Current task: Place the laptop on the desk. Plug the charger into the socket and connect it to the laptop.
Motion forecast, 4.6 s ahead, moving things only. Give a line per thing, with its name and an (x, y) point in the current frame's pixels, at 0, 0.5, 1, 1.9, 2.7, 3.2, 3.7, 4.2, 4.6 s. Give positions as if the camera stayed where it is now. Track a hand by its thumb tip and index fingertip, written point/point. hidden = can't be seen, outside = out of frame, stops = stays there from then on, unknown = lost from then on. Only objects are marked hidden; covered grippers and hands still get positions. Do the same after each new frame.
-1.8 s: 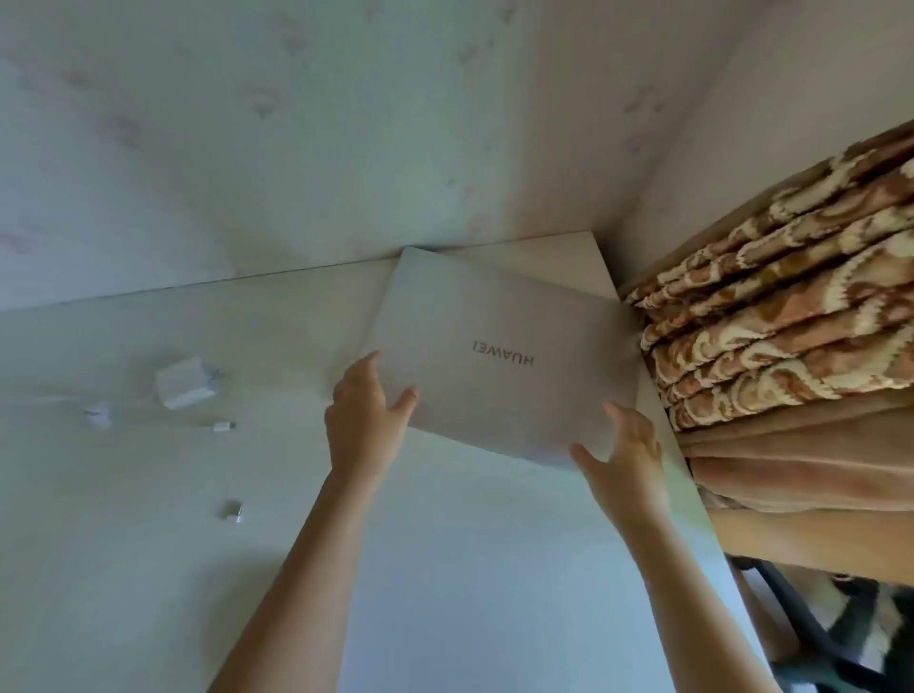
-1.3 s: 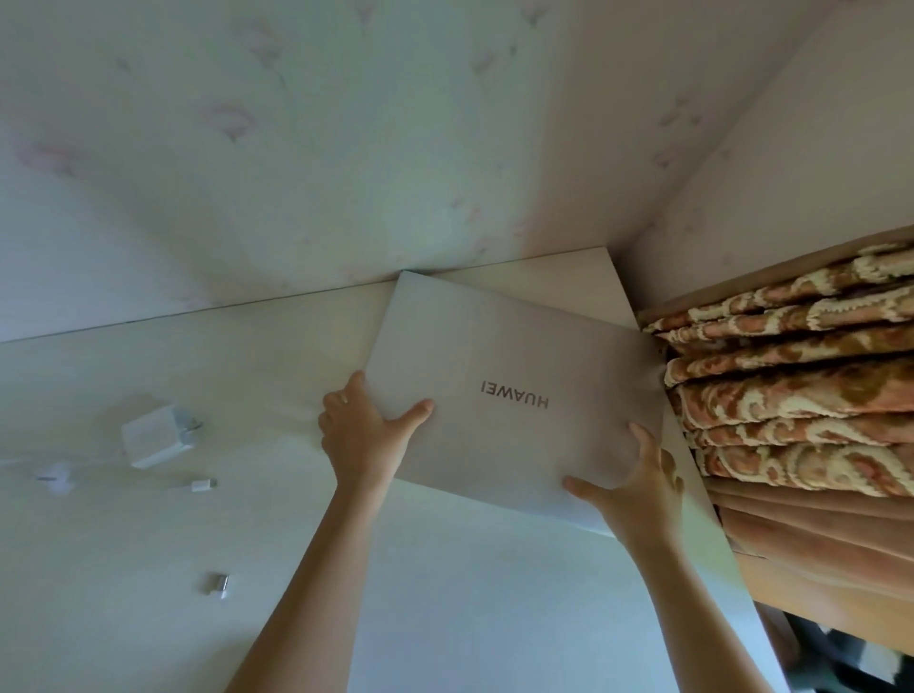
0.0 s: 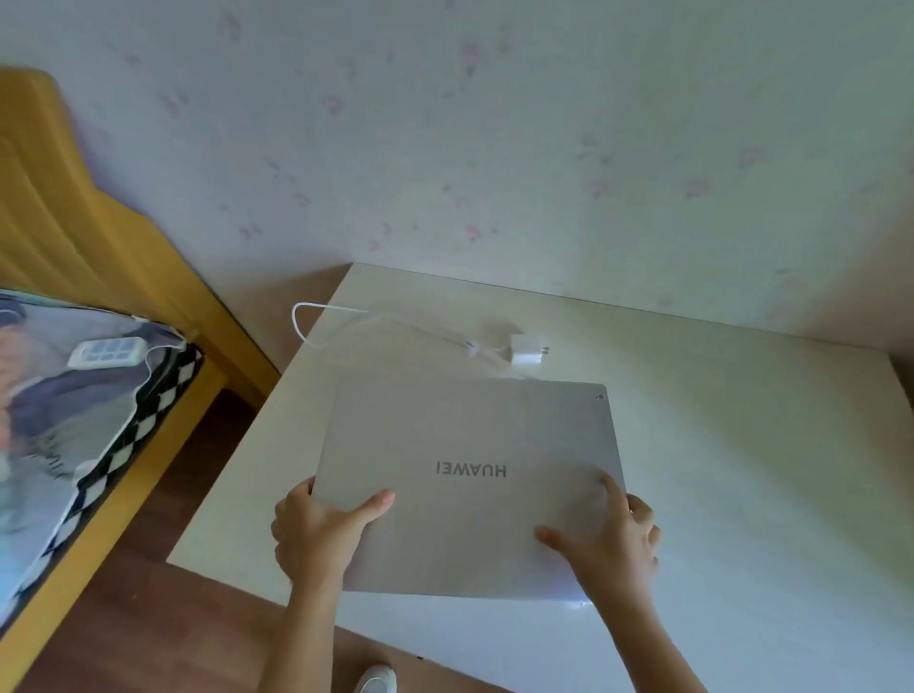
silver Huawei laptop: (471, 479) (359, 495) (374, 490) (397, 480) stops
white charger with cable: (526, 349) (526, 349) (526, 349) (526, 349) (495, 310) (510, 319) (441, 309) (375, 318) (355, 304)
left hand: (390, 493)/(341, 490) (282, 497)/(250, 486) (294, 492)/(267, 478) (325, 456)/(330, 447) (504, 335)/(506, 314) (520, 353)/(519, 330) (463, 337)/(452, 317) (405, 347)/(393, 322) (394, 336)/(381, 311)
right hand: (537, 532)/(602, 475) (400, 545)/(462, 519) (406, 540)/(478, 520) (404, 500)/(413, 472) (493, 364)/(502, 352) (507, 380)/(517, 369) (467, 375)/(486, 376) (414, 376)/(464, 391) (420, 353)/(442, 352)

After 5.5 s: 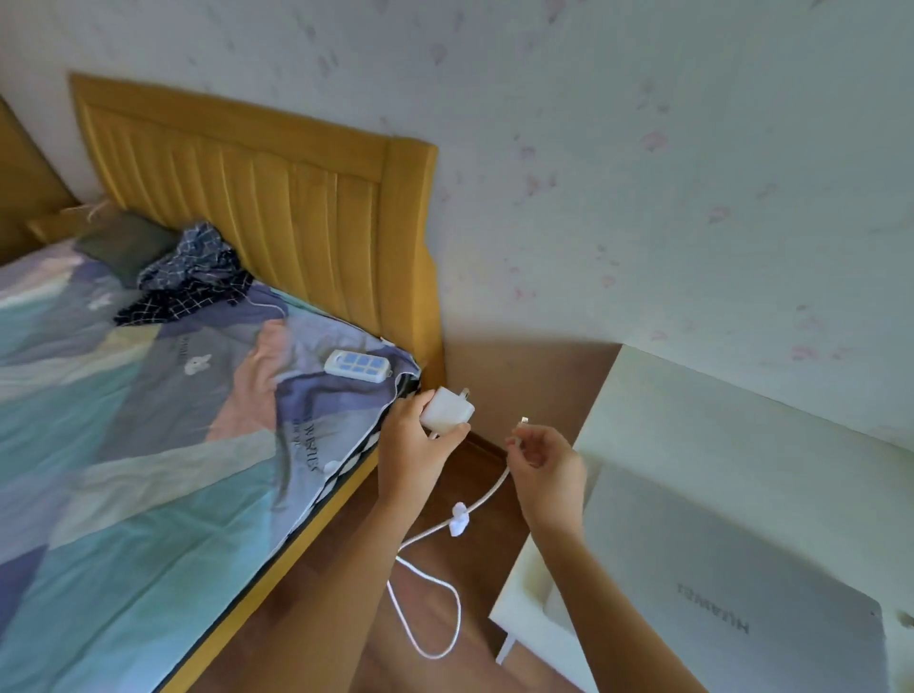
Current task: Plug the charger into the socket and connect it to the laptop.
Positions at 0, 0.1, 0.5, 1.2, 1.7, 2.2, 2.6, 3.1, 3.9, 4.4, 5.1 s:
white charger with cable: (447, 410) (391, 401) (294, 360) (342, 339) (350, 356) (355, 356) (361, 352) (369, 348) (368, 350) (364, 345) (361, 351)
left hand: (470, 425)/(441, 394) (423, 419)/(399, 393) (333, 386)/(319, 376) (358, 366)/(350, 354) (359, 375)/(358, 365) (365, 372)/(364, 363) (370, 366)/(364, 359) (375, 357)/(370, 359) (373, 359)/(370, 363) (372, 363)/(364, 362) (370, 365)/(366, 369)
right hand: (513, 442)/(511, 432) (467, 439)/(463, 429) (375, 414)/(368, 405) (388, 361)/(379, 356) (384, 387)/(376, 366) (386, 383)/(378, 364) (387, 384)/(380, 364) (385, 384)/(381, 361) (369, 385)/(374, 363) (367, 373)/(374, 361) (372, 385)/(371, 366)

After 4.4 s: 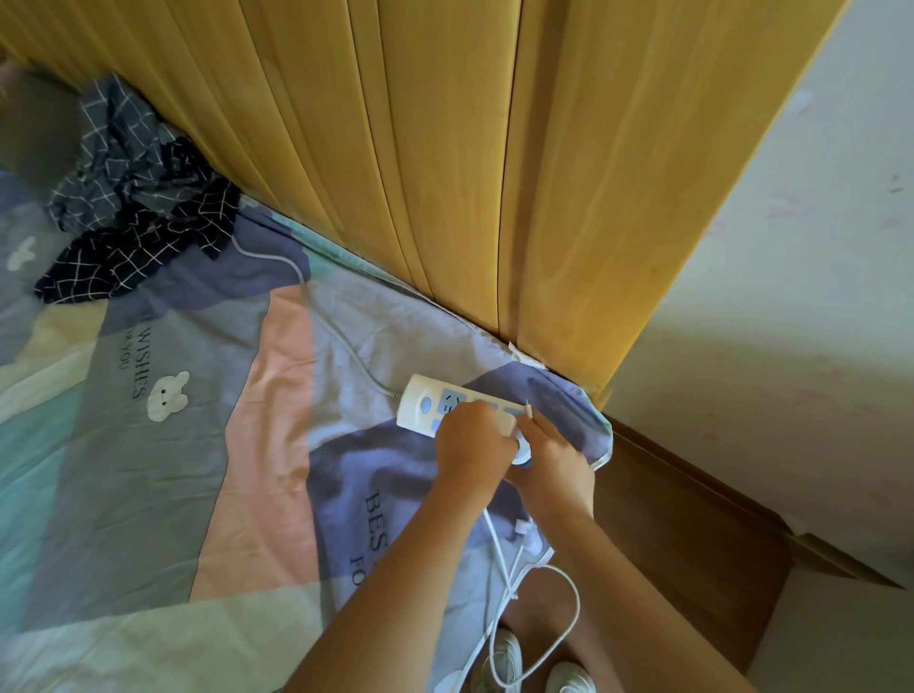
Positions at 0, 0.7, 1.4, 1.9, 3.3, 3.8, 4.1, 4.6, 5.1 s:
white charger with cable: (504, 423) (499, 438) (515, 441) (519, 478) outside outside outside outside outside
left hand: (511, 430)/(488, 418) (508, 439)/(497, 439) (532, 430)/(516, 405) (749, 540)/(804, 509) outside outside outside outside outside
right hand: (500, 451)/(509, 413) (512, 471)/(504, 426) (530, 481)/(521, 430) (714, 589)/(755, 512) unknown

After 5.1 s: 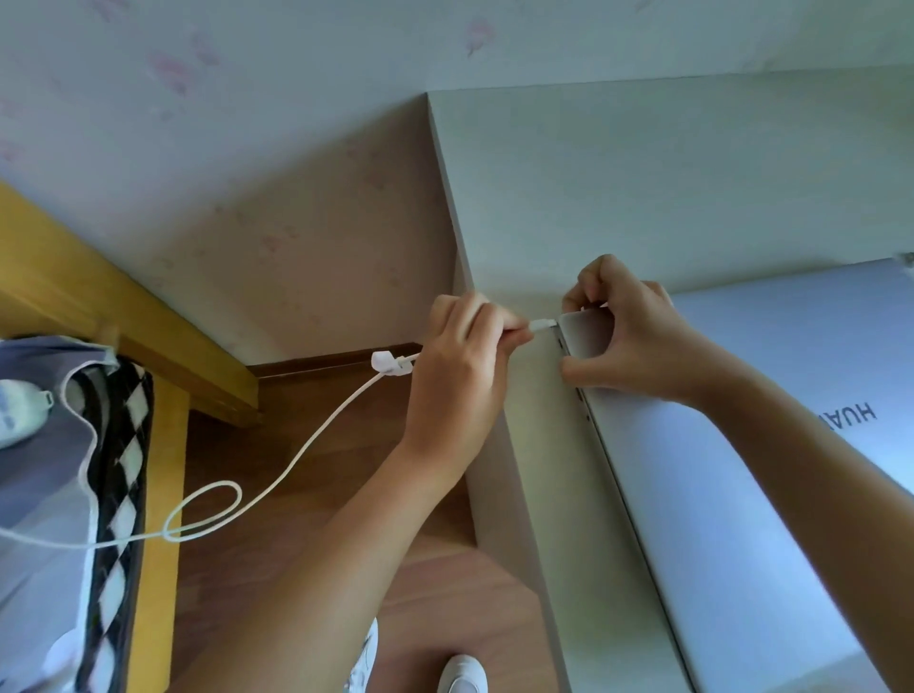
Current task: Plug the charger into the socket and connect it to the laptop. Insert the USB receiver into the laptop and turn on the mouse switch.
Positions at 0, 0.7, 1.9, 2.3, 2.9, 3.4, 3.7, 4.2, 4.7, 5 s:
silver Huawei laptop: (778, 472) (776, 476) (785, 479) (777, 475) (770, 467) (763, 464) (801, 449) (742, 440) stops
white charger with cable: (293, 462) (304, 450) (350, 480) (320, 439) (312, 426) (313, 426) (311, 432) (374, 376) stops
left hand: (516, 323)/(505, 331) (537, 322)/(521, 338) (549, 319)/(568, 341) (560, 318)/(566, 318) (560, 323)/(558, 311) (555, 326)/(557, 325) (543, 342)/(546, 335) (698, 359)/(681, 315) (868, 348)/(837, 312) outside/(893, 256)
right hand: (568, 368)/(590, 304) (583, 348)/(616, 283) (588, 343)/(626, 277) (584, 340)/(621, 278) (576, 345)/(609, 283) (556, 349)/(598, 298) (555, 355)/(604, 308) (751, 372)/(764, 317) outside outside

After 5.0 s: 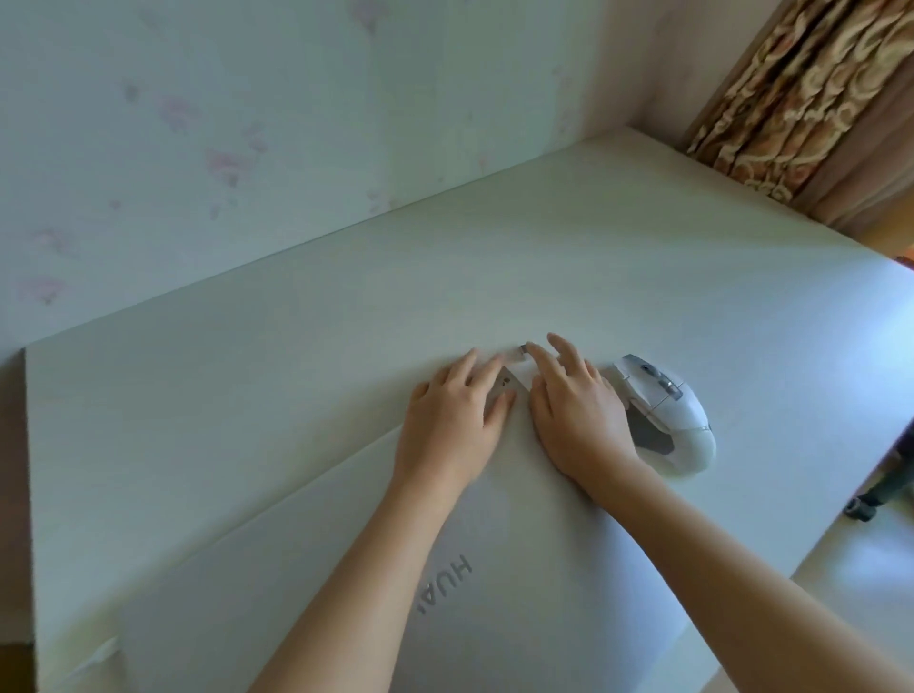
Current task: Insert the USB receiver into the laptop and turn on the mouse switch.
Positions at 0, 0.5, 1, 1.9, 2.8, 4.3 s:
silver Huawei laptop: (443, 572) (443, 572) (444, 566) (485, 546) (488, 534) (483, 510)
small USB receiver: (523, 349) hidden hidden (580, 338) (573, 368) (546, 381)
left hand: (506, 389)/(497, 360) (501, 378)/(496, 356) (491, 354)/(488, 374) (505, 336)/(492, 378) (511, 320)/(480, 367) (522, 317)/(490, 353)
right hand: (539, 377)/(532, 345) (525, 361)/(512, 363) (542, 358)/(549, 342) (578, 347)/(560, 324) (586, 360)/(573, 348) (551, 376)/(547, 372)

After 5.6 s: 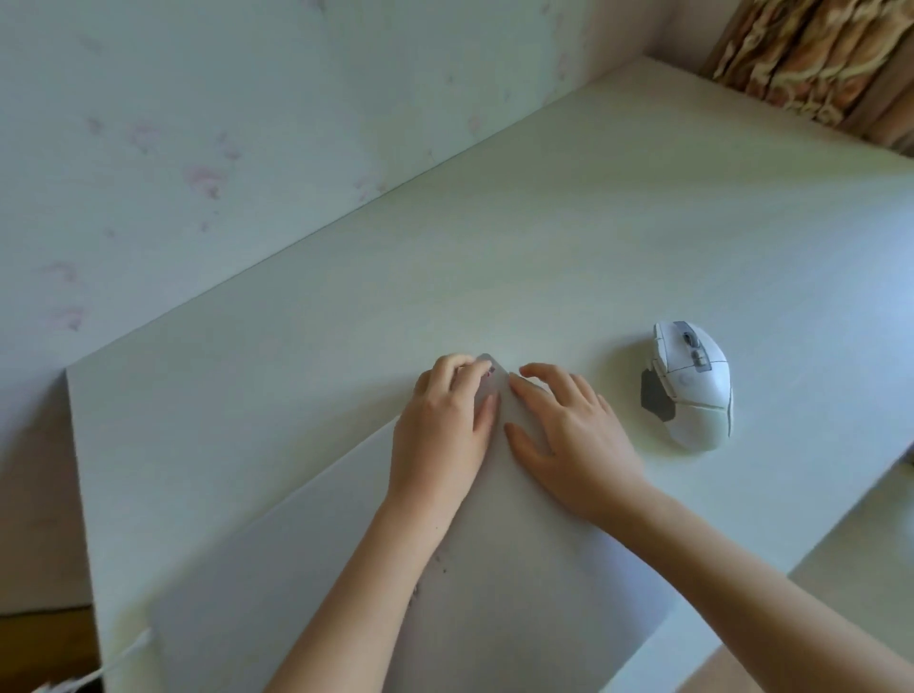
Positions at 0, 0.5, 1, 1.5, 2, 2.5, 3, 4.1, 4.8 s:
silver Huawei laptop: (436, 557) (405, 596) stops
white wireless mouse: (690, 384) (690, 384) (690, 384) (653, 375) (623, 395) (632, 411) (626, 408) (639, 415) (611, 409)
left hand: (487, 395)/(483, 368) (475, 427)/(469, 394) (534, 439)/(510, 405) (571, 417)/(541, 390) (592, 411)/(540, 361) (622, 402)/(580, 358) (614, 378)/(579, 380) (610, 377)/(593, 411) (530, 438)/(500, 410)
right hand: (511, 427)/(512, 385) (516, 452)/(517, 407) (644, 405)/(646, 361) (618, 398)/(620, 347) (638, 371)/(588, 362) (638, 380)/(575, 367) (625, 373)/(575, 367) (628, 374)/(599, 375) (588, 433)/(597, 348)

